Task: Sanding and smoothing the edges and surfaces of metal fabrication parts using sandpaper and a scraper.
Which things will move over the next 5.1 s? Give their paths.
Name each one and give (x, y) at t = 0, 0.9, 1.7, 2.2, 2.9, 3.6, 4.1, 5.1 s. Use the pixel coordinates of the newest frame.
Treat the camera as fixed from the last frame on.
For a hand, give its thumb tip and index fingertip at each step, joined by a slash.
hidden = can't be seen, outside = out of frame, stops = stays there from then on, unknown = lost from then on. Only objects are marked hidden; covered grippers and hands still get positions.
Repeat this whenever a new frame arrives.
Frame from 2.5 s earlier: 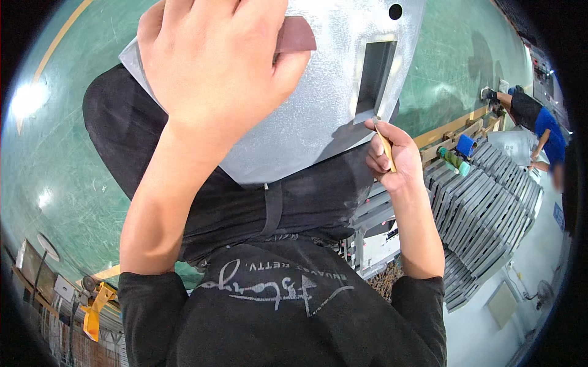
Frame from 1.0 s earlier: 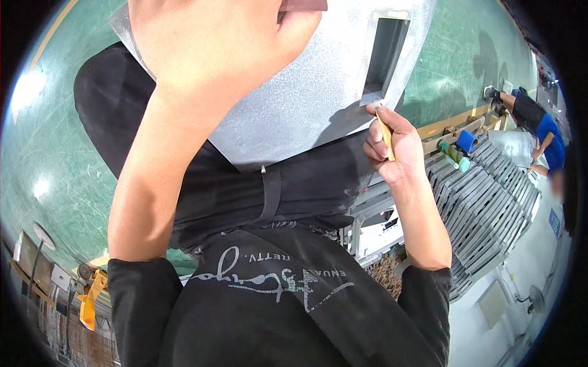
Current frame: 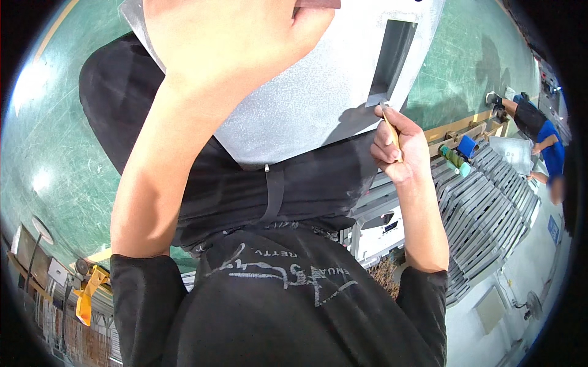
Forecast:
gray metal housing with rectangular slot: (299, 76) (298, 77) (301, 77) (300, 77) (306, 75) (307, 76) (301, 76) (307, 56)
folded reddish-brown sandpaper: (318, 4) (314, 4) (315, 6) (317, 5) (315, 2) (317, 7) (319, 5) outside
yellow-handled scraper: (392, 134) (403, 132) (407, 129) (406, 129) (404, 132) (400, 138) (399, 138) (410, 118)
left hand: outside outside outside (297, 1)/outside (295, 3)/outside (294, 7)/outside (298, 5)/outside outside
right hand: (390, 108)/(380, 110) (393, 108)/(381, 110) (397, 107)/(380, 108) (398, 108)/(381, 110) (396, 109)/(379, 111) (393, 112)/(380, 114) (392, 110)/(380, 113) (417, 102)/(410, 102)

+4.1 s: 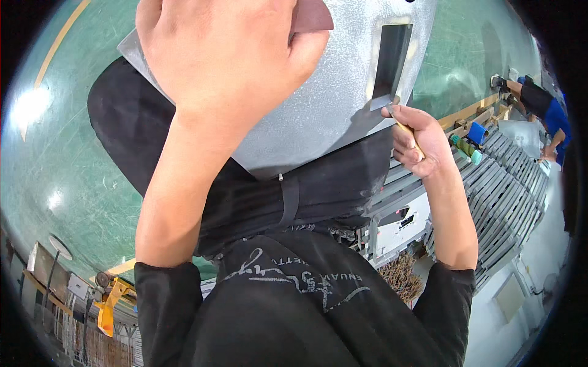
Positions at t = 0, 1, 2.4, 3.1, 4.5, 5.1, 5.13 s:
gray metal housing with rectangular slot: (303, 90) (307, 68) (280, 37) (270, 45) (291, 74) (283, 76) (282, 77)
folded reddish-brown sandpaper: (311, 17) outside hidden hidden hidden hidden hidden
yellow-handled scraper: (407, 134) (416, 113) (401, 78) (394, 87) (370, 133) (375, 98) (375, 98)
left hand: (291, 19)/(268, 15) (270, 4)/outside outside unknown
right hand: (397, 107)/(386, 110) (422, 96)/(415, 96) (399, 81)/(392, 81) (389, 85)/(383, 86) (369, 137)/(370, 141) (381, 101)/(388, 102) (382, 102)/(390, 103)

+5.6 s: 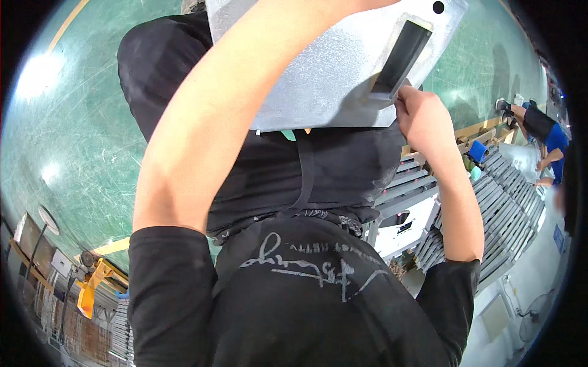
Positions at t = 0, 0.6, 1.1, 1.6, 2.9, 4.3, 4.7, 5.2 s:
yellow-handled scraper: (398, 97) (397, 97) (399, 101) (392, 98) (402, 116) (404, 103) (404, 113) (408, 126)
right hand: (399, 103)/(406, 102) (401, 107)/(406, 107) (399, 101)/(402, 107) (399, 112)/(403, 106) (395, 102)/(398, 113) (401, 100)/(406, 104) (397, 101)/(400, 111) (393, 101)/(393, 111)

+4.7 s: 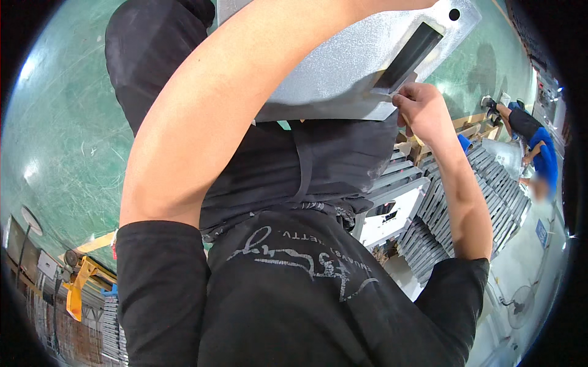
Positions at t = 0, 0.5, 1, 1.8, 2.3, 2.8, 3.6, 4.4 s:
yellow-handled scraper: (401, 108) (404, 122) (397, 92) (400, 98) (398, 107) (405, 124) (400, 96) (408, 124)
right hand: (395, 96)/(396, 106) (391, 96)/(390, 105) (404, 99)/(406, 99) (396, 97)/(398, 102) (395, 98)/(394, 109) (395, 95)/(392, 106) (398, 95)/(400, 99) (396, 97)/(394, 110)

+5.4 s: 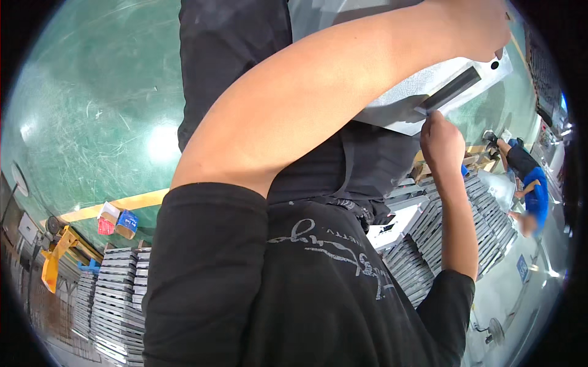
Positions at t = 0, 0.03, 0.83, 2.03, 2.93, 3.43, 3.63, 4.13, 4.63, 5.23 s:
gray metal housing with rectangular slot: (409, 84) (411, 86) (414, 86) (417, 55) (379, 19) (389, 26) (419, 59) (405, 51) (387, 58) (387, 56)
folded reddish-brown sandpaper: (500, 52) (500, 54) (500, 53) hidden outside outside (439, 8) (453, 64) (425, 88) (426, 93)
yellow-handled scraper: (426, 115) (427, 116) (429, 112) (436, 131) (346, 226) hidden hidden hidden hidden hidden
left hand: (490, 29)/(485, 17) (490, 30)/(486, 18) (494, 33)/(486, 19) (471, 34)/(466, 23) outside outside (486, 10)/(445, 3) (481, 11)/(477, 4) (467, 23)/outside (469, 25)/outside
right hand: (430, 120)/(434, 123) (430, 121)/(434, 125) (434, 124)/(438, 125) (432, 109)/(432, 114) (359, 229)/(359, 226) (380, 229)/(378, 228) (428, 194)/(428, 188) (468, 49)/(457, 50) (428, 114)/(427, 86) (428, 116)/(425, 87)

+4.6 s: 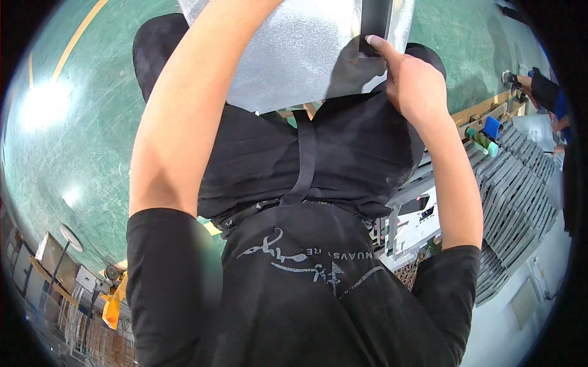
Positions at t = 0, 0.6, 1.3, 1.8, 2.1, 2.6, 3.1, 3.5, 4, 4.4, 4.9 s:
gray metal housing with rectangular slot: (299, 41) (298, 40) (296, 39) (294, 40) (297, 38) (308, 33) (310, 4) outside outside stops
folded reddish-brown sandpaper: (375, 46) (382, 51) (379, 50) (416, 85) (388, 60) (384, 46) (372, 61) (365, 59) (347, 61) stops
right hand: (394, 73)/(377, 42) (397, 75)/(377, 44) (398, 81)/(381, 49) (418, 97)/(415, 74) (392, 68)/(397, 60) (395, 65)/(403, 65) (378, 76)/(384, 76) (376, 76)/(378, 70) (364, 71)/(368, 68) (366, 76)/(368, 74) (370, 76)/(372, 75)

